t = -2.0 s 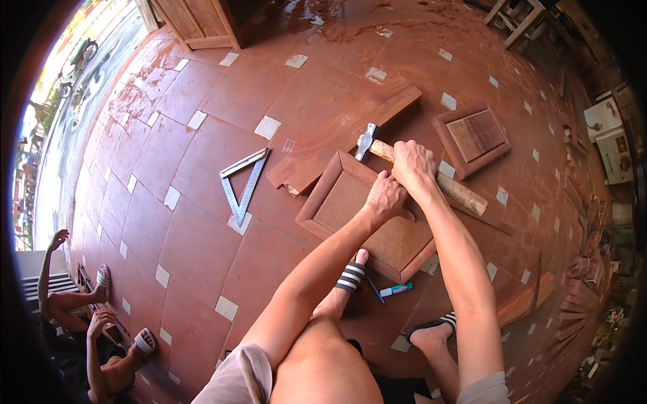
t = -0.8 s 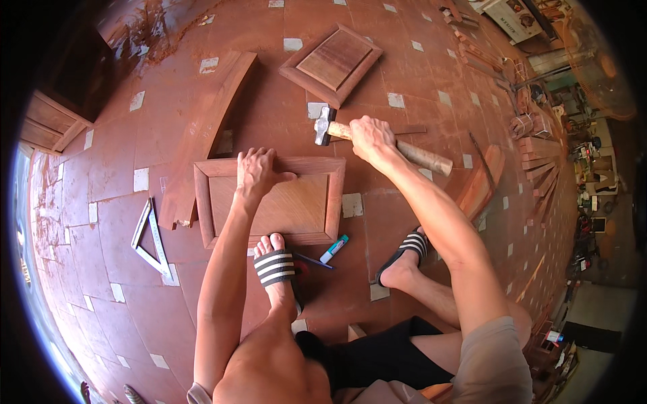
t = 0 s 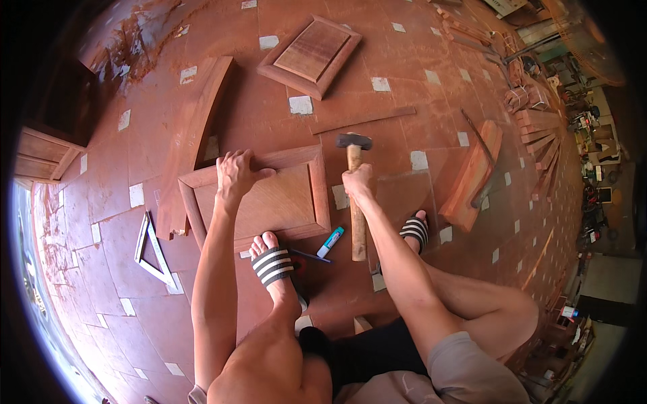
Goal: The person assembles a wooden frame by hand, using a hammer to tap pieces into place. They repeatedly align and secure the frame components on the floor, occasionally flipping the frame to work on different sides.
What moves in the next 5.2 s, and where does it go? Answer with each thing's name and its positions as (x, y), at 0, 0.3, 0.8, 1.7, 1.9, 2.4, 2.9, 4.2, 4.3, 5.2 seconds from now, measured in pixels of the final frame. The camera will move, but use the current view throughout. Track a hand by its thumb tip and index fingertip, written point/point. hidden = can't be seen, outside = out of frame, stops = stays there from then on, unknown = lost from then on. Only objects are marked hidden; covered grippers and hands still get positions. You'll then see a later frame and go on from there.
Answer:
large wooden framed panel: (258, 199) (257, 199) (257, 200) (273, 180) (273, 179) (273, 178) (272, 179) (255, 143) (260, 151) (265, 158)
hammer with wooden handle: (357, 192) (364, 157) (370, 149) (399, 160) (390, 159) (384, 160) (383, 180) (419, 167) (421, 160) (395, 112)
left hand: (272, 173)/(250, 160) (270, 174)/(249, 159) (270, 173)/(248, 160) (285, 175)/(266, 162) (285, 174)/(266, 163) (285, 170)/(266, 155) (286, 174)/(270, 157) (231, 170)/(218, 153) (188, 165)/(192, 143) (176, 131)/(187, 148)
right hand: (345, 178)/(350, 179) (350, 144)/(355, 138) (351, 143)/(353, 138) (371, 146)/(379, 121) (365, 143)/(369, 115) (360, 142)/(368, 136) (359, 161)/(368, 162) (398, 147)/(408, 148) (395, 131)/(408, 136) (352, 85)/(354, 86)

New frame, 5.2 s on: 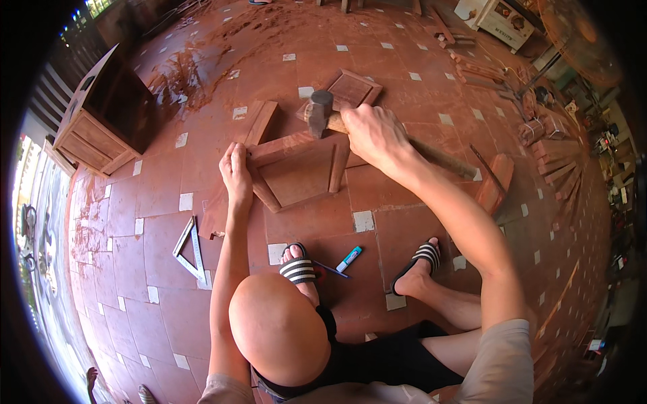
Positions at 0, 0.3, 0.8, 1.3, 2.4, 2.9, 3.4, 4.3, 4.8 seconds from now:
large wooden framed panel: (298, 173) (297, 174) (299, 167) (297, 167) (297, 168) (302, 166) (285, 178) (273, 214) (273, 216)
hammer with wooden handle: (386, 138) (380, 137) (399, 165) (385, 184) (403, 131) (426, 179) (424, 198) (382, 201) (362, 178)
left hand: (238, 145)/(244, 159) (239, 145)/(244, 157) (234, 146)/(239, 158) (229, 147)/(235, 157) (229, 144)/(236, 155) (353, 136)/(338, 129) (212, 139)/(221, 149) (204, 200)/(207, 200) (202, 201)/(208, 208)
right hand: (355, 121)/(357, 122) (352, 122)/(355, 124) (374, 135)/(383, 142) (364, 157)/(370, 164) (368, 108)/(371, 108) (409, 164)/(416, 159) (409, 188)/(415, 185) (363, 189)/(371, 189) (344, 164)/(350, 160)

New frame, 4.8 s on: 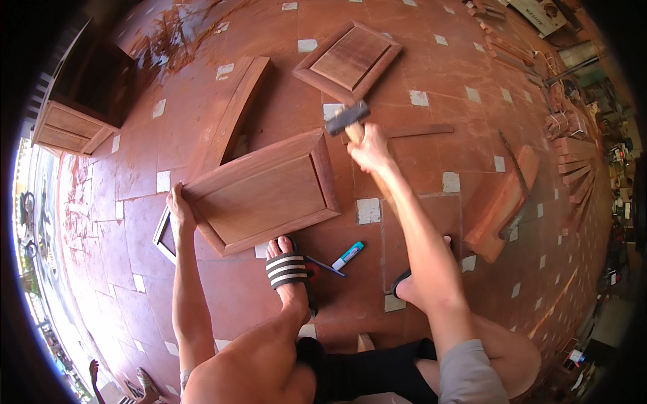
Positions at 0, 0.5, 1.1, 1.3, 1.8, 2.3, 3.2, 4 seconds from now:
large wooden framed panel: (261, 196) (260, 194) (263, 196) (263, 197) (264, 206) (266, 212) (270, 213) (294, 161)
hammer with wooden handle: (372, 164) (371, 130) (373, 220) (371, 215) (372, 238) (402, 209) (401, 216) (401, 216)
left hand: (177, 183)/(185, 189) (180, 181)/(187, 188) (181, 182)/(187, 192) (182, 182)/(188, 192) (182, 178)/(188, 194) (212, 208)/(210, 207) (187, 206)/(195, 212) (214, 206)/(227, 203)
right hand: (349, 141)/(358, 136) (347, 121)/(348, 115) (353, 196)/(360, 194) (351, 198)/(357, 196) (352, 209)/(359, 211) (388, 191)/(397, 186) (305, 223)/(303, 228) (325, 169)/(334, 159)

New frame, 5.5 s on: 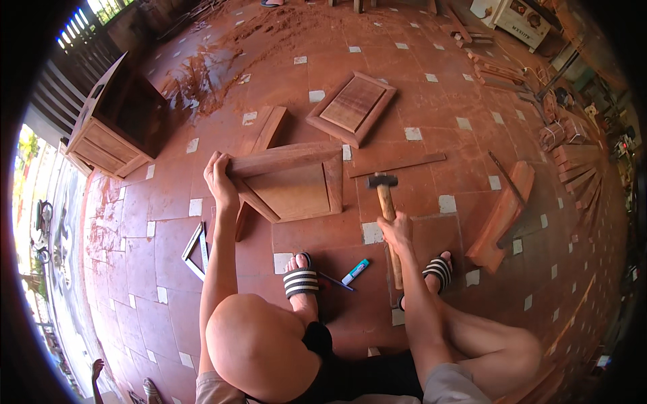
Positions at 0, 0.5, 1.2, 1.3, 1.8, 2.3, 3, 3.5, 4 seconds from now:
hammer with wooden handle: (391, 226) (382, 201) (383, 198) (392, 197) (385, 189) (297, 151) (296, 150) (385, 135) (400, 142)
left hand: (222, 154)/(225, 169) (223, 146)/(223, 162) (224, 147)/(223, 163) (224, 147)/(224, 163) (240, 149)/(241, 153) (265, 166)/(258, 158) (267, 170)/(260, 161) (255, 170)/(243, 160) (298, 169)/(278, 148)
right hand: (380, 218)/(386, 224) (369, 193)/(377, 196) (376, 195)/(385, 195) (381, 191)/(389, 193) (374, 181)/(389, 191) (298, 143)/(299, 127) (298, 149)/(296, 132) (362, 122)/(368, 106) (376, 133)/(384, 127)

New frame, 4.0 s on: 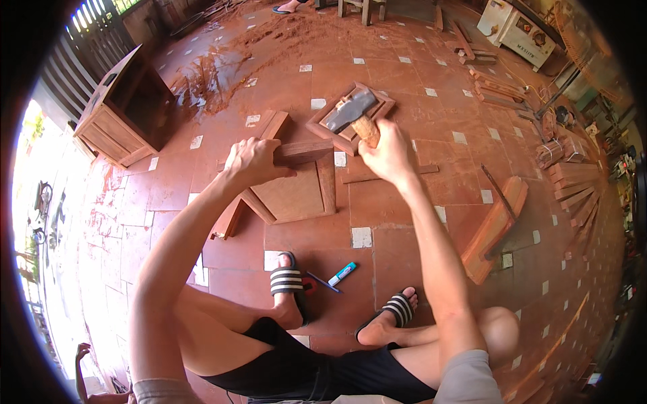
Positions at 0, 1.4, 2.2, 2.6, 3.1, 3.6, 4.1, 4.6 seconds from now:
large wooden framed panel: (289, 188) (286, 188) (286, 186) (297, 190) (303, 170) (263, 154) (231, 163) (246, 162)
hammer with wooden handle: (384, 151) (375, 149) (382, 283) (380, 287) (377, 284) (372, 286) (375, 286) (429, 189)
left hand: (291, 172)/(274, 152) (295, 168)/(279, 143) (247, 174)/(237, 158) (272, 203)/(267, 191) (287, 181)/(277, 178) (211, 167)/(231, 162) (197, 185)/(218, 166) (212, 179)/(231, 164)
right hand: (365, 143)/(373, 138) (352, 131)/(355, 125) (378, 256)/(381, 261) (379, 261)/(382, 266) (379, 261)/(381, 267) (374, 263)/(376, 267) (372, 258)/(376, 263) (396, 163)/(416, 164)

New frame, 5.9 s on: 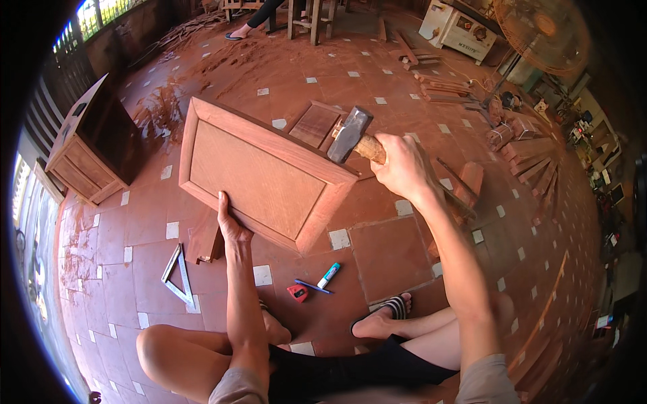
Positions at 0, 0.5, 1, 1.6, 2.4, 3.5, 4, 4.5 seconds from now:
large wooden framed panel: (261, 177) (248, 177) (251, 174) (249, 164) (251, 162) (249, 168) (261, 195) (272, 199)
hammer with wooden handle: (399, 169) (402, 185) (396, 189) (393, 232) (383, 244) (381, 252) (378, 255) (379, 258)
left hand: (220, 192)/(234, 181) (211, 194)/(224, 182) (213, 192)/(228, 181) (211, 188)/(224, 177) (206, 190)/(224, 176) (200, 203)/(218, 190) (234, 204)/(235, 206) (244, 199)/(241, 194)
right hand: (377, 162)/(382, 150) (380, 160)/(388, 159) (374, 165)/(382, 165) (373, 203)/(380, 207) (379, 231)/(375, 233) (375, 242)/(375, 244) (372, 244)/(372, 246) (369, 246)/(371, 250)

